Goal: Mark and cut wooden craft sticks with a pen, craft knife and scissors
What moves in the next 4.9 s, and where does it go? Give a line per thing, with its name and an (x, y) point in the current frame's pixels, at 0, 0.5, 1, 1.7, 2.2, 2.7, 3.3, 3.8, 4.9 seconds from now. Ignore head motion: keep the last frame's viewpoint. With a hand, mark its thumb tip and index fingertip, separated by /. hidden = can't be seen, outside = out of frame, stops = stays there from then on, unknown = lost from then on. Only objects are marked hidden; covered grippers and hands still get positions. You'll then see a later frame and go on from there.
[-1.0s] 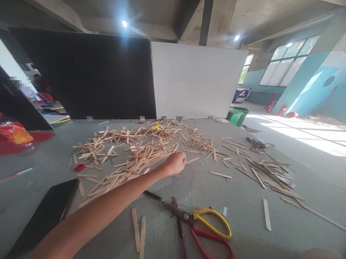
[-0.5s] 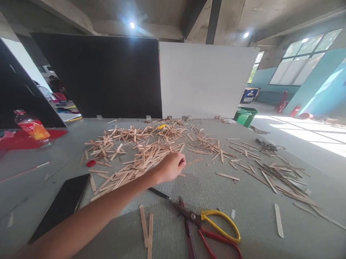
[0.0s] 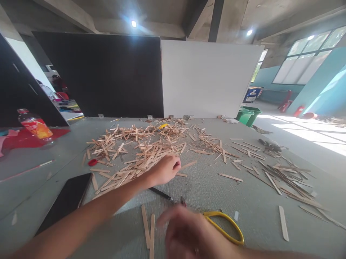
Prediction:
red and yellow handled scissors: (207, 215) (207, 215) (207, 215) (207, 215) (207, 215) (207, 215) (223, 198) (238, 198) (238, 198)
black pen: (161, 194) (161, 194) (161, 194) (161, 194) (161, 194) (161, 194) (167, 191) (194, 193) (205, 177)
wooden craft stick: (188, 165) (186, 170) (187, 176) (188, 176) (185, 181) (180, 187) (178, 187) hidden (183, 188)
left hand: (184, 169)/(183, 164) (182, 175)/(181, 171) (184, 178)/(182, 175) (183, 179)/(180, 178) (180, 181)/(177, 179) (172, 183)/(171, 185) (159, 194)/(161, 191) (194, 182)/(190, 188) (176, 189)/(179, 186)
right hand: (173, 237)/(166, 217) (193, 195)/(194, 183) (194, 197)/(195, 183) (193, 199)/(198, 184) (192, 199)/(197, 185) (192, 201)/(196, 189) (202, 187)/(199, 185) (200, 200)/(185, 193) (208, 181)/(200, 173)

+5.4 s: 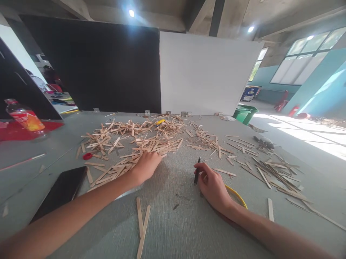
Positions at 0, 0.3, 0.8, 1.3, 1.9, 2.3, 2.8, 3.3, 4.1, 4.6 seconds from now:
black pen: (197, 171) (197, 172) (198, 171) (199, 170) (210, 163) (205, 163) (202, 164) (201, 166) (201, 168) (199, 168)
wooden craft stick: (181, 190) (183, 196) (187, 207) (168, 165) (190, 185) (185, 188) (176, 193) (176, 181) (175, 167) hidden
left hand: (162, 168)/(162, 161) (164, 175)/(161, 177) (163, 223)/(170, 225) (160, 172)/(160, 169) (174, 186)/(177, 189) (166, 167)/(167, 161) (160, 190)/(163, 194) unknown
right hand: (201, 178)/(194, 168) (201, 177)/(194, 168) (201, 176)/(195, 168) (201, 175)/(196, 166) (208, 168)/(206, 159) (204, 170)/(204, 159) (202, 170)/(200, 161) (203, 171)/(198, 162) (203, 173)/(198, 164) (204, 168)/(198, 163)

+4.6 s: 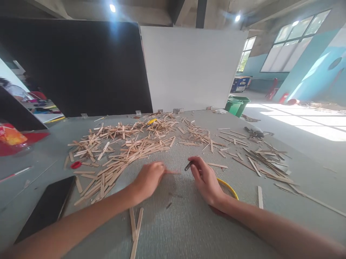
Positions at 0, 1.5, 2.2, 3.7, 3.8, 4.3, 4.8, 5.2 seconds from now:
black pen: (190, 165) (189, 176) (191, 176) (184, 179) (184, 181) (184, 178) (190, 170) (190, 170)
wooden craft stick: hidden (171, 183) (174, 183) (165, 178) (165, 179) (166, 178) (169, 177) (167, 179)
right hand: (192, 165)/(187, 161) (177, 168)/(173, 166) (180, 167)/(175, 167) (172, 174)/(170, 176) (172, 175)/(170, 177) (172, 175)/(171, 175) (175, 167)/(173, 171) (175, 167)/(174, 169)

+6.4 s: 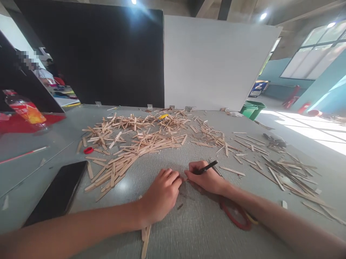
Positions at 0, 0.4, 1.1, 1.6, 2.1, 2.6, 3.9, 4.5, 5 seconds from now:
left hand: (175, 183)/(183, 186) (173, 189)/(180, 193) (169, 194)/(181, 188) stops

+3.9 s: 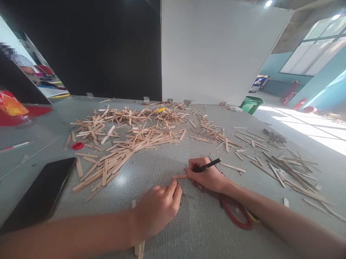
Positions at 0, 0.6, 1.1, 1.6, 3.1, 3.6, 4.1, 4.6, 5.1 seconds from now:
black pen: (207, 166) (207, 166) (207, 165) (206, 165) hidden hidden (249, 168) (207, 162) (207, 164)
wooden craft stick: (181, 176) (181, 176) (180, 176) (180, 177) (185, 178) (187, 178) (188, 177) (182, 173) (183, 174)
left hand: (166, 193)/(178, 187) (165, 195)/(177, 190) (165, 194)/(178, 188) (165, 196)/(178, 188) (170, 196)/(181, 184) (179, 196)/(185, 184) (178, 194)/(186, 185) stops

